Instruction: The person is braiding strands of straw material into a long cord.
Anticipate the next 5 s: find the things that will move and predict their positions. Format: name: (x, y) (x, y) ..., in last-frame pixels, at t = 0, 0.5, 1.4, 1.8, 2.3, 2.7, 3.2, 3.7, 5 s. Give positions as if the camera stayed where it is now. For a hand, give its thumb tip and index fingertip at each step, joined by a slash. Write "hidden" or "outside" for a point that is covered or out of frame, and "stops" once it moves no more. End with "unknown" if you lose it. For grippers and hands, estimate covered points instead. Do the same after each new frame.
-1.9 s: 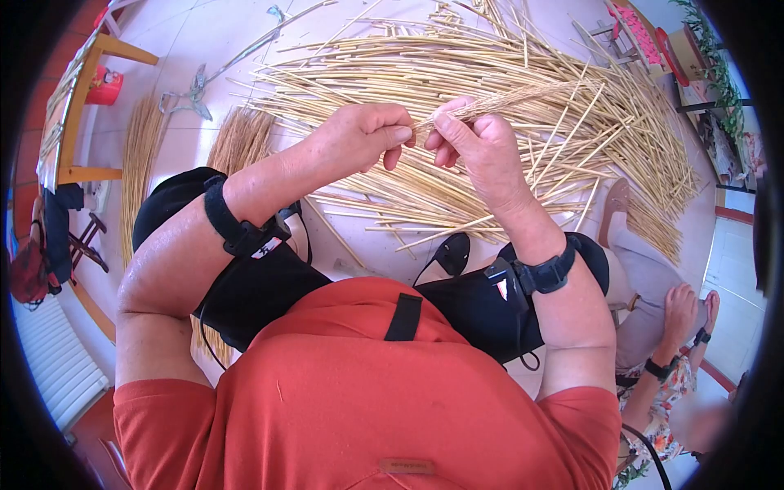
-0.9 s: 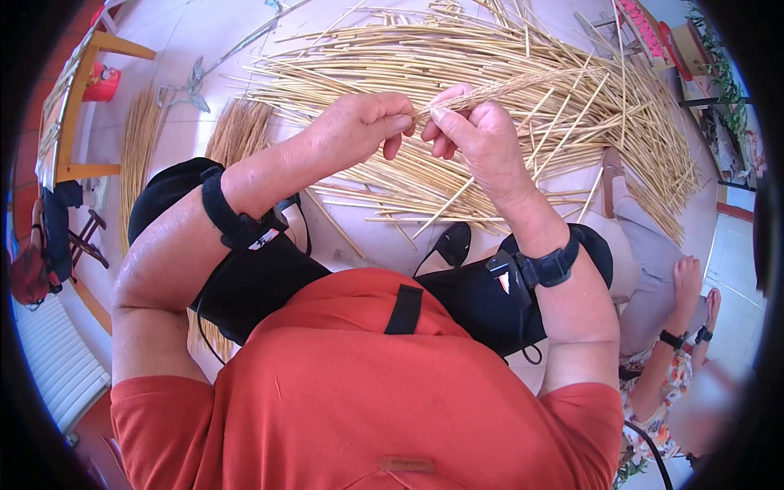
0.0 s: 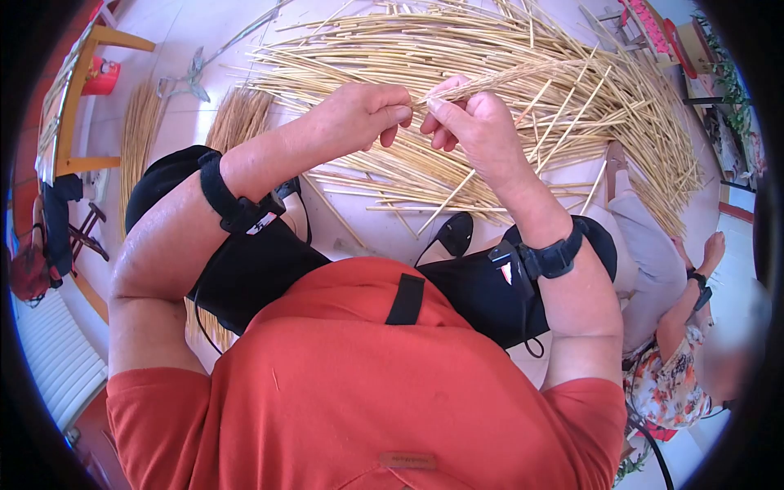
partly braided straw bundle: (483, 83) (485, 91) (493, 69) (494, 67) (495, 77) (495, 82) (477, 97) stops
left hand: (407, 108)/(401, 121) (409, 116)/(402, 125) (422, 97)/(424, 112) (422, 100)/(419, 116) (420, 103)/(419, 120) (423, 110)/(416, 125) (418, 123)/(411, 135) stops
right hand: (435, 98)/(427, 107) (430, 112)/(426, 104) (458, 78)/(447, 97) (451, 79)/(446, 96) (451, 83)/(440, 87) (451, 90)/(439, 96) (429, 123)/(433, 131) (425, 129)/(440, 135) (427, 130)/(438, 135)

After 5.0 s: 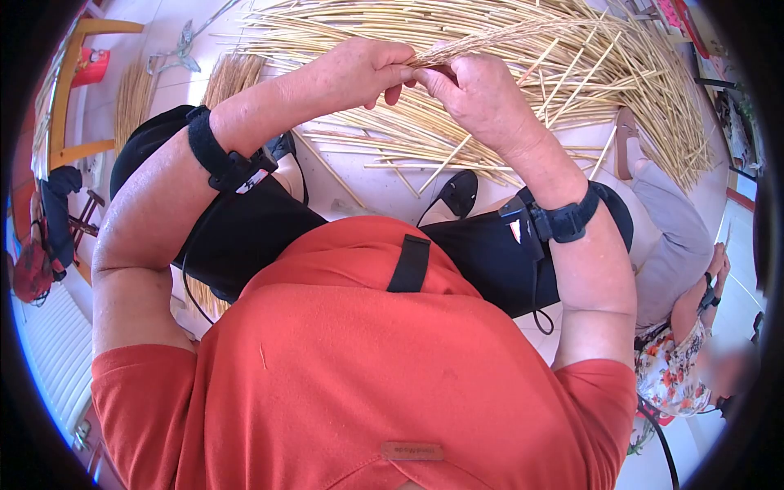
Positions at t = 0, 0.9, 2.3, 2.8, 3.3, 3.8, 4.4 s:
partly braided straw bundle: (481, 42) (478, 48) (462, 22) (453, 15) (440, 9) outside outside
left hand: (413, 70)/(407, 80) (410, 80)/(402, 87) (412, 63)/(414, 70) (409, 53)/(408, 63) (377, 43)/(385, 57) (322, 2)/(333, 26) (292, 32)/(304, 44)
right hand: (423, 71)/(436, 80) (427, 82)/(436, 84) (419, 43)/(419, 58) (417, 27)/(411, 50) (402, 16)/(398, 44) outside/(370, 9) (315, 5)/(325, 23)

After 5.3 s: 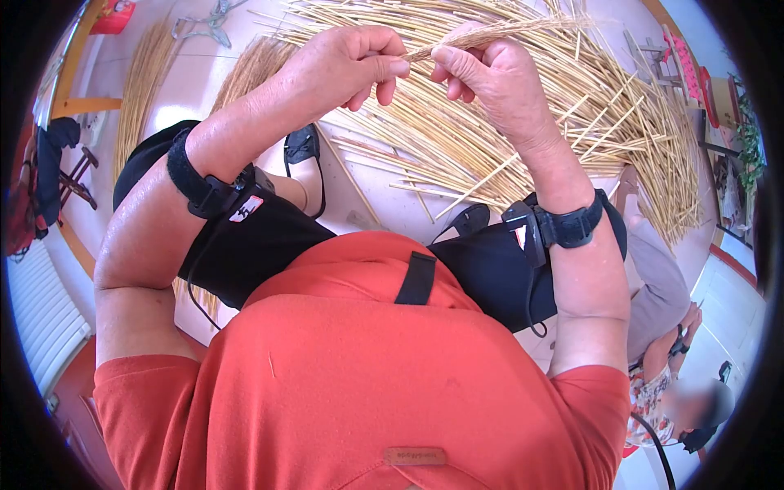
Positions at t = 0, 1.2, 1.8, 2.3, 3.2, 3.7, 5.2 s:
partly braided straw bundle: (483, 34) (497, 74) (508, 67) (508, 66) (493, 68) (486, 76) (556, 132)
left hand: (405, 62)/(403, 73) (424, 105)/(409, 117) (435, 96)/(424, 111) (442, 95)/(424, 110) (416, 93)/(407, 107) (409, 104)/(402, 113) (460, 134)/(462, 141)
right hand: (437, 47)/(434, 57) (432, 97)/(430, 88) (462, 72)/(454, 87) (472, 65)/(462, 83) (444, 79)/(449, 93) (435, 97)/(447, 101) (499, 55)/(493, 66)

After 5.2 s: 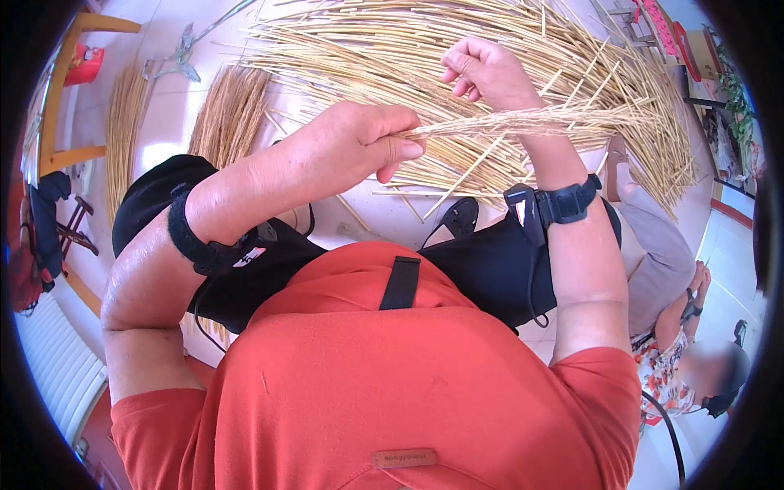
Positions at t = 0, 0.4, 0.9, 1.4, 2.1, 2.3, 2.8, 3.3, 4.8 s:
partly braided straw bundle: (512, 121) (521, 133) (503, 151) (513, 127) (533, 92) (527, 80) (532, 98) (514, 129) (512, 141)
left hand: (410, 143)/(416, 148) (414, 149)/(407, 153) (403, 161)/(395, 162) (408, 148)/(406, 147) (444, 118)/(452, 117) (448, 109)/(437, 119) (450, 121)/(432, 135) (432, 144)/(421, 143) (435, 149)/(433, 140)
right hand: (447, 49)/(443, 61) (451, 77)/(458, 64) (441, 89)/(447, 86) (409, 123)/(414, 118) (412, 130)/(410, 147) (426, 114)/(416, 134) (426, 135)/(417, 148) (428, 141)/(421, 133) (439, 151)/(438, 140)

